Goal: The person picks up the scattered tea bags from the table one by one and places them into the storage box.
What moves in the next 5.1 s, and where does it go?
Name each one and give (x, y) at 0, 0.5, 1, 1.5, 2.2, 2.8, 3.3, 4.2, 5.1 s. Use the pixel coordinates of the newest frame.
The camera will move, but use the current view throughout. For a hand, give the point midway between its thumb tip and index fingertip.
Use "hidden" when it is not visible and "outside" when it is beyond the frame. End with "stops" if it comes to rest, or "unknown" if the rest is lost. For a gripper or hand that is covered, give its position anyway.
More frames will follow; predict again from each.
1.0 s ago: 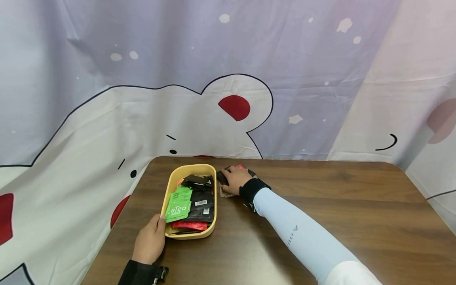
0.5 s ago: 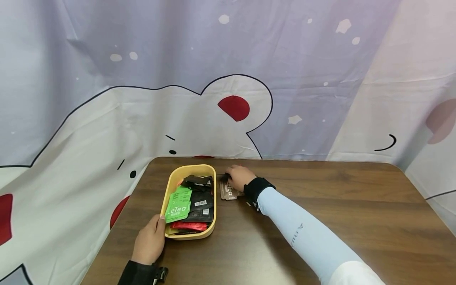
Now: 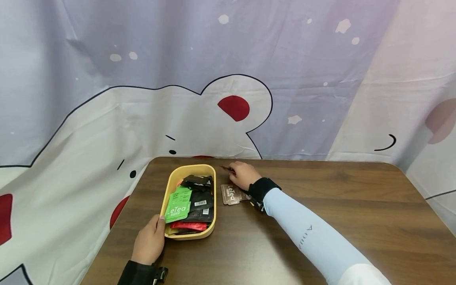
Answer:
black tea bag: (229, 169) (215, 168) (188, 176) (189, 182) (196, 181) stops
red and black tea bag: (243, 179) (243, 179) (243, 179) (243, 179) (243, 179) (243, 179) (242, 181) (245, 176) (207, 168)
right hand: (231, 173) (214, 171) (190, 178) (185, 179) (192, 178) (233, 175) (243, 185) (250, 180) (211, 171)

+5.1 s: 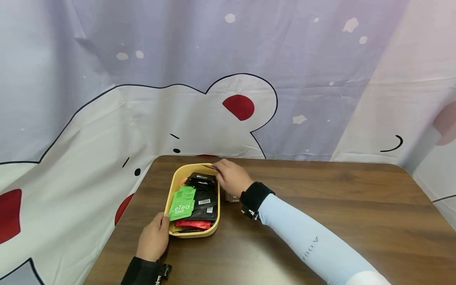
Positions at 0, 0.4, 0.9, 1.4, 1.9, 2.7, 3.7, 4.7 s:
red and black tea bag: (212, 166) (194, 172) (195, 178) (200, 174) stops
brown eTea tea bag: (232, 197) (232, 197) (232, 197) (232, 197) (232, 197) (241, 191) (240, 186) (211, 178)
right hand: (215, 170) (198, 175) (193, 175) (194, 177) (210, 177) (246, 192) (249, 187) (222, 179)

